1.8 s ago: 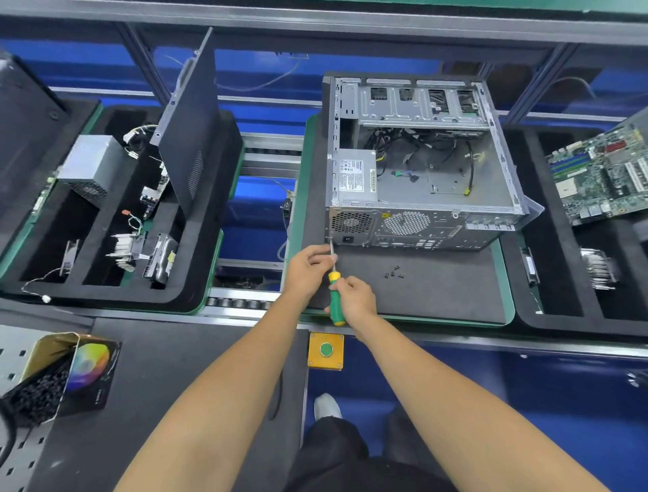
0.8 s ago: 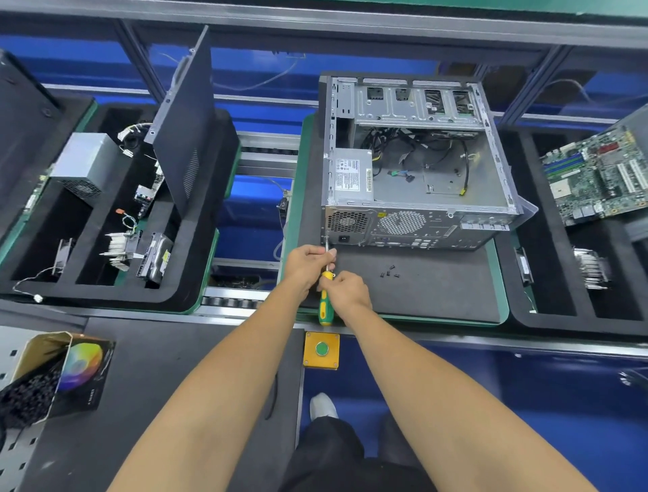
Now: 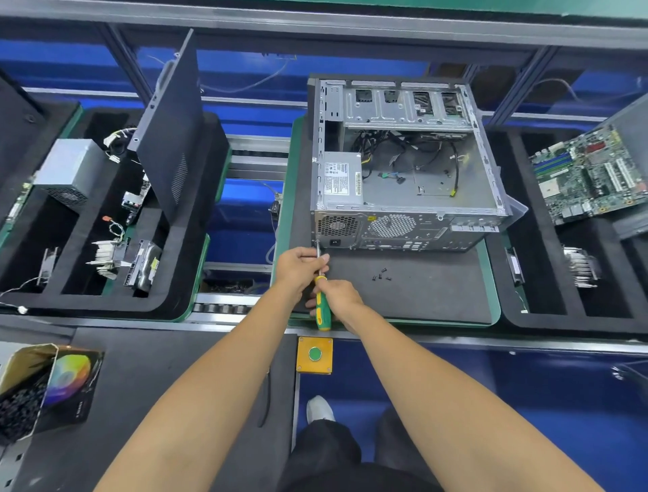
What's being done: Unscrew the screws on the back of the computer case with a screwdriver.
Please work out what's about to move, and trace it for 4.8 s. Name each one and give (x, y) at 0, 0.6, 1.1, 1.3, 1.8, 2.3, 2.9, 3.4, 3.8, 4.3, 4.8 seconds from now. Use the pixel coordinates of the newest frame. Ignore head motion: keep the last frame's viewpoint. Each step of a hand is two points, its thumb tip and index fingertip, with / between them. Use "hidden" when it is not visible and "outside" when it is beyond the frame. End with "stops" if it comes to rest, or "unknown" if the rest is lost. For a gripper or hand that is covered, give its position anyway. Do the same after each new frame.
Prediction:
left hand: (327, 259)/(319, 256) (320, 255)/(322, 255) (325, 259)/(317, 255) (322, 256)/(317, 253) (331, 323)/(311, 317) (315, 311)/(311, 317) (325, 314)/(314, 313) (326, 316)/(315, 315) (311, 313)/(312, 310) (306, 306)/(316, 310) (302, 305)/(312, 311)
right hand: (316, 286)/(311, 298) (318, 288)/(302, 294) (320, 290)/(299, 296) (318, 288)/(302, 295) (308, 291)/(302, 294) (317, 285)/(303, 290) (311, 285)/(299, 289) (328, 270)/(315, 278) (327, 250)/(319, 251) (328, 251)/(312, 251) (328, 248)/(311, 250)

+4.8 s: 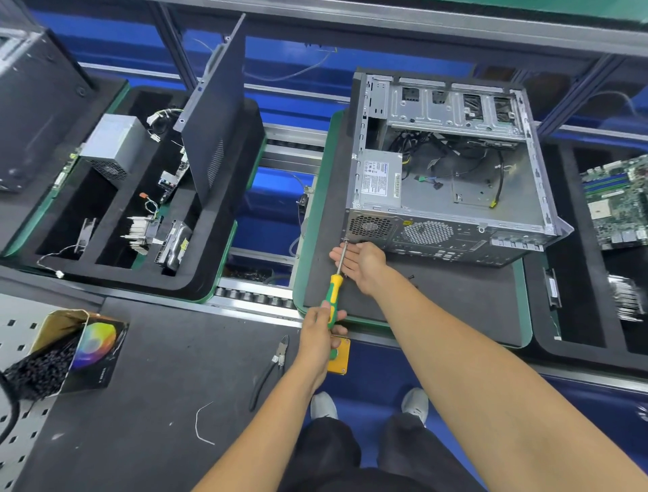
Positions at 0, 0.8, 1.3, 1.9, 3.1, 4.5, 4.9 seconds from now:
green and yellow screwdriver: (335, 285) (338, 284) (337, 284) (335, 284) (336, 286) (326, 296) (327, 299)
left hand: (325, 302)/(334, 309) (347, 304)/(330, 306) (339, 298)/(327, 301) (340, 301)/(323, 304) (330, 298)/(337, 306) (320, 308)/(322, 319) (320, 310)/(322, 321)
right hand: (356, 248)/(339, 248) (356, 246)/(338, 247) (357, 246)/(338, 247) (359, 243)/(337, 246) (364, 246)/(338, 247) (357, 249)/(355, 251) (359, 264)/(352, 262)

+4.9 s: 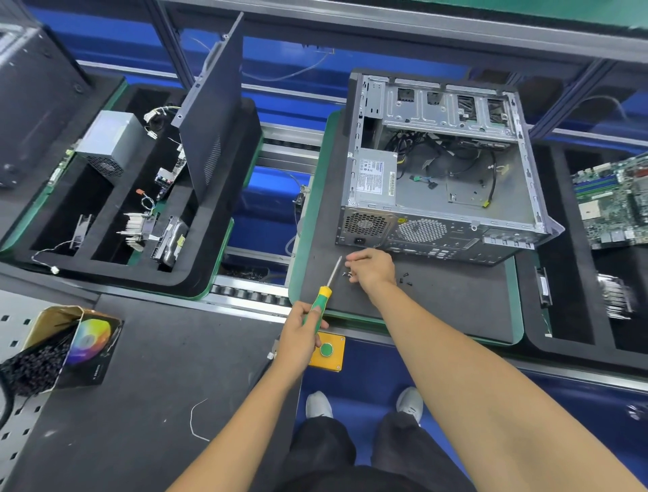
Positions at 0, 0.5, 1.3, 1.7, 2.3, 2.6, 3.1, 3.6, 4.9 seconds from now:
green and yellow screwdriver: (323, 296) (340, 294) (361, 287) (364, 286) (365, 286) (364, 286) (365, 286) (367, 286) (368, 291)
left hand: (316, 306)/(317, 317) (334, 304)/(334, 315) (355, 296)/(357, 309) (358, 294)/(359, 307) (358, 295)/(362, 308) (358, 294)/(362, 308) (362, 294)/(362, 308) (365, 294)/(362, 306) (367, 301)/(361, 310)
right hand: (355, 262)/(347, 260) (388, 257)/(377, 251) (395, 251)/(376, 253) (393, 250)/(373, 255) (390, 249)/(371, 256) (388, 249)/(371, 255) (386, 248)/(371, 255) (380, 241)/(371, 253) (387, 223)/(393, 203)

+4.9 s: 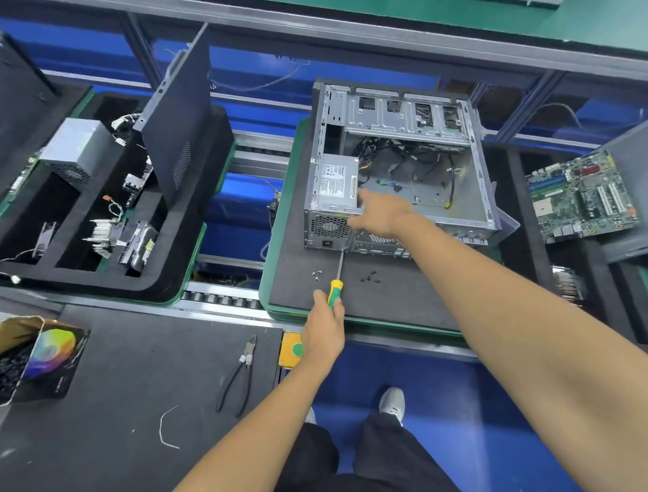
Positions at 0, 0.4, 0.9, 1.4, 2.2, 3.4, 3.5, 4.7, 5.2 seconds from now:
green and yellow screwdriver: (335, 289) (336, 298) (335, 307) stops
open metal computer case: (399, 173) (400, 179) (399, 184) (399, 184) stops
left hand: (335, 298)/(329, 308) (336, 306)/(331, 314) (340, 315)/(330, 323) (329, 311)/(344, 320) (329, 311)/(347, 320) (353, 315)/(339, 323) (354, 318)/(338, 323) (351, 313)/(334, 322) (351, 313)/(332, 320)
right hand: (350, 222)/(356, 204) (349, 228)/(355, 209) (349, 240)/(349, 227) (348, 241)/(348, 227) (356, 243)/(361, 234) (355, 195)/(358, 168) (358, 198)/(360, 168) (362, 199)/(357, 178) (363, 199)/(358, 176)

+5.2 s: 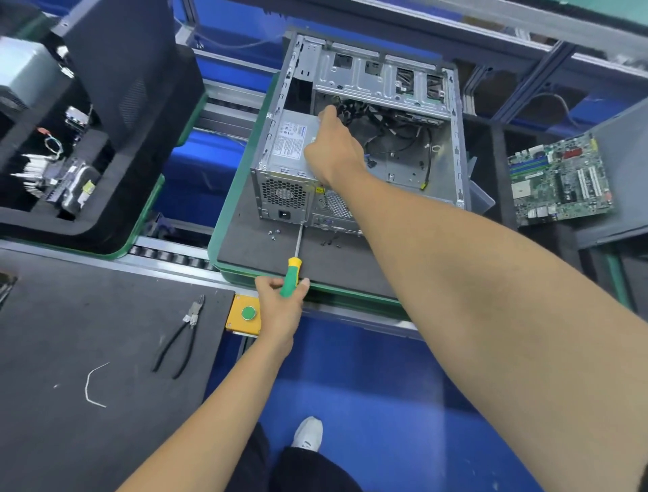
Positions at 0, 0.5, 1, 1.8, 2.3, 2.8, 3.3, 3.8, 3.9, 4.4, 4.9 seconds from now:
left hand: (305, 277)/(285, 283) (305, 281)/(282, 283) (306, 279)/(286, 284) (298, 270)/(295, 285) (305, 270)/(284, 278) (298, 268)/(283, 269) (291, 259)/(288, 259) (300, 248)/(302, 227) (299, 247)/(301, 228) (295, 252)/(298, 235) (281, 258)/(282, 235)

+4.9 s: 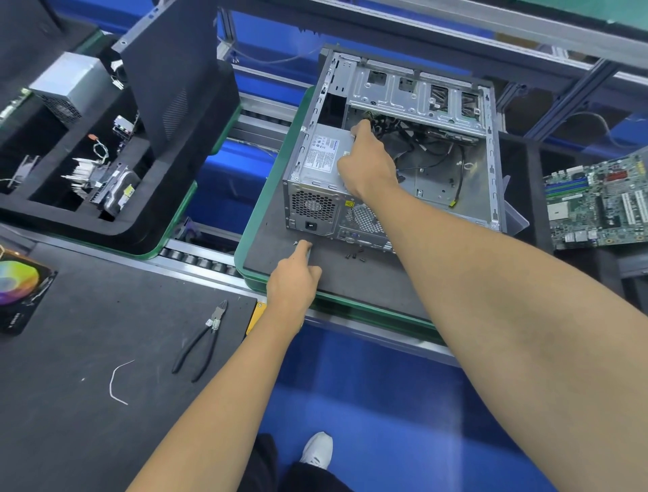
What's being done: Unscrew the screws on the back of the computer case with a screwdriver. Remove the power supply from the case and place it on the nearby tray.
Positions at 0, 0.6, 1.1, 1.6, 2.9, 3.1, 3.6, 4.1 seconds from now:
green and yellow screwdriver: hidden (298, 298) (291, 209) (338, 141) (455, 36) (455, 36) (448, 38) (349, 72)
left hand: (306, 268)/(307, 246) (303, 260)/(300, 241) (301, 199)/(296, 189) (353, 104)/(351, 105) (435, 78)/(441, 71) (435, 75)/(443, 66) (431, 77)/(435, 66) (366, 101)/(337, 87)
right hand: (355, 162)/(353, 139) (355, 162)/(354, 139) (354, 164)/(353, 139) (361, 151)/(365, 122) outside/(473, 10) outside/(470, 10) (444, 24)/(443, 47) (359, 117)/(373, 134)

